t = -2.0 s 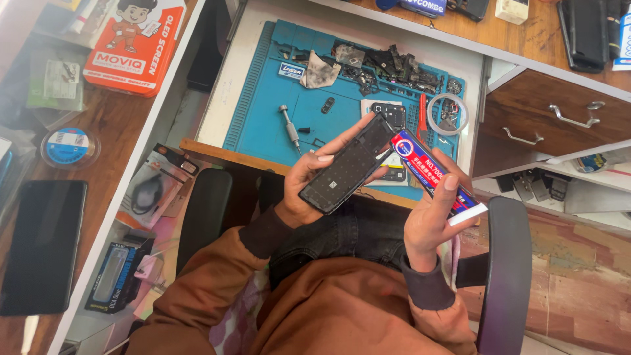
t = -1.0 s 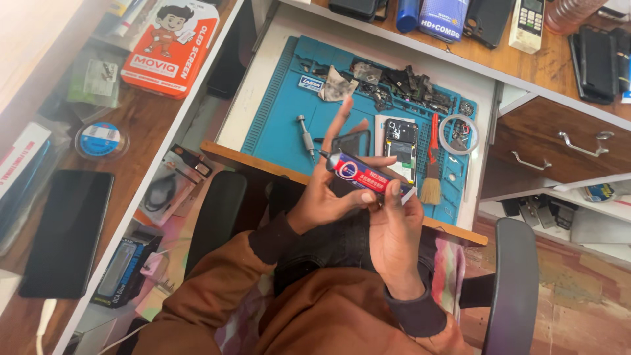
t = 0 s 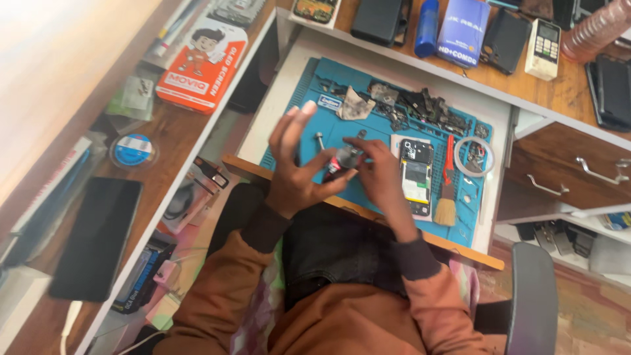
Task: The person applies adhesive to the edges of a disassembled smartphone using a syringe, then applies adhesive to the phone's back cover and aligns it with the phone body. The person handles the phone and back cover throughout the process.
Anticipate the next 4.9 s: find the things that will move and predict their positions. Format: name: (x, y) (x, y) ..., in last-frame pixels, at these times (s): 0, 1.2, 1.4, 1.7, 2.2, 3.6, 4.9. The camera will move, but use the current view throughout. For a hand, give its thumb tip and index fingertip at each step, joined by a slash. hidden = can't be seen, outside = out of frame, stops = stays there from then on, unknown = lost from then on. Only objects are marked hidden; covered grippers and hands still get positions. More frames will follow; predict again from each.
dark phone back cover: (291, 153) (312, 154) (314, 153) (314, 154) (302, 152) (299, 153) (400, 207)
red and blue adhesive tube: (340, 164) (340, 172) (342, 172) (342, 171) (345, 173) (346, 168) (323, 147)
left hand: (349, 169)/(330, 150) (349, 178)/(332, 164) (349, 177)/(332, 165) (349, 177)/(332, 165) (351, 181)/(334, 167) (346, 178)/(333, 165) (367, 146)/(386, 120)
right hand: (358, 158)/(347, 138) (375, 164)/(373, 146) (374, 166)/(373, 147) (374, 167)/(373, 149) (369, 166)/(376, 152) (371, 162)/(370, 147) (438, 200)/(392, 184)

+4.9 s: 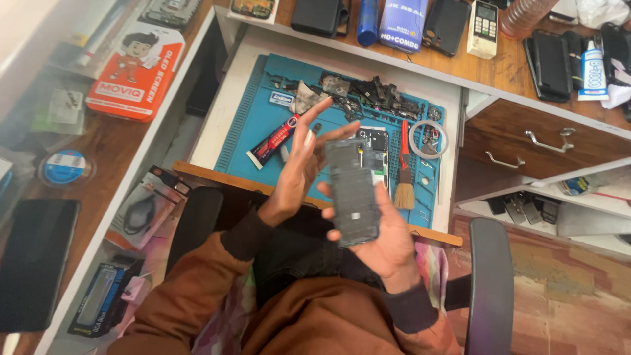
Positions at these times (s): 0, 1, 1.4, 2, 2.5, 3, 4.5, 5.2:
dark phone back cover: (352, 192) (452, 167) (449, 167) (444, 169) (440, 170) (439, 169) (364, 148) (366, 150)
small black camera lens cover: hidden (311, 121) (352, 119) (358, 129) (358, 132) (358, 132) hidden hidden
left hand: (307, 133)/(327, 105) (308, 132)/(312, 119) (358, 124)/(359, 116) (364, 128)/(363, 119) (365, 144)/(363, 123) (362, 144)/(360, 122) (340, 120)/(343, 115) (353, 140)/(353, 120)
right hand: (387, 181)/(341, 169) (480, 176)/(454, 146) (478, 173)/(446, 145) (473, 175)/(444, 149) (468, 175)/(439, 149) (468, 175)/(439, 148) (349, 155)/(380, 136) (348, 157)/(381, 143)

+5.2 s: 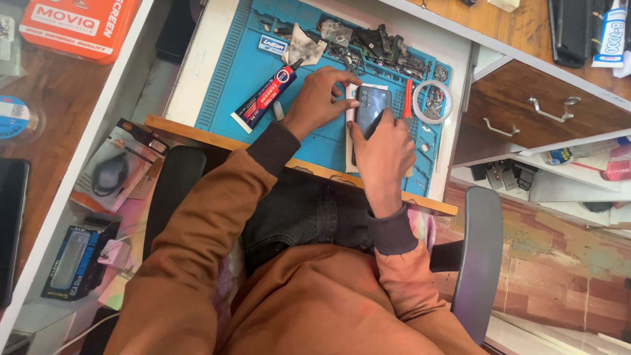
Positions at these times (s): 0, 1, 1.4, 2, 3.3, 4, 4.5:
dark phone back cover: (371, 118) (371, 127) (379, 127) (384, 136) (385, 140) (382, 135) (381, 134)
opened smartphone body: (367, 130) (371, 129) (378, 129) (383, 138) (383, 142) (381, 137) (381, 135)
folded white paper: (364, 129) (364, 129) (375, 124) (383, 130) (383, 133) (381, 126) (380, 125)
left hand: (357, 106)/(360, 82) (360, 132)/(357, 90) (371, 120)/(357, 63) (379, 126)/(378, 72) (376, 111)/(380, 102) (367, 116)/(371, 94) (364, 116)/(367, 94)
right hand: (351, 125)/(388, 111) (377, 110)/(393, 101) (387, 109)/(392, 99) (415, 101)/(404, 103) (404, 109)/(402, 103) (409, 105)/(402, 95) (404, 121)/(398, 104)

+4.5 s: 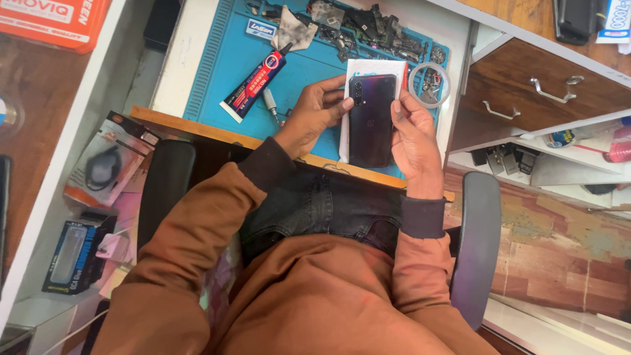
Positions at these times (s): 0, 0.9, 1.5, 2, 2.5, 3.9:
dark phone back cover: (372, 120) (365, 122) (364, 120) (370, 119) (372, 110) (387, 108)
opened smartphone body: (372, 122) (365, 124) (364, 122) (370, 121) (372, 112) (385, 109)
folded white paper: (371, 111) (366, 112) (364, 111) (371, 112) (369, 101) (382, 92)
left hand: (353, 102)/(357, 79) (344, 110)/(349, 83) (344, 105)/(349, 81) (354, 113)/(352, 72) (352, 105)/(357, 72) (364, 155)/(373, 96)
right hand: (394, 106)/(388, 89) (389, 114)/(382, 89) (386, 121)/(380, 90) (391, 106)/(385, 86) (393, 100)/(388, 79) (410, 99)/(405, 76)

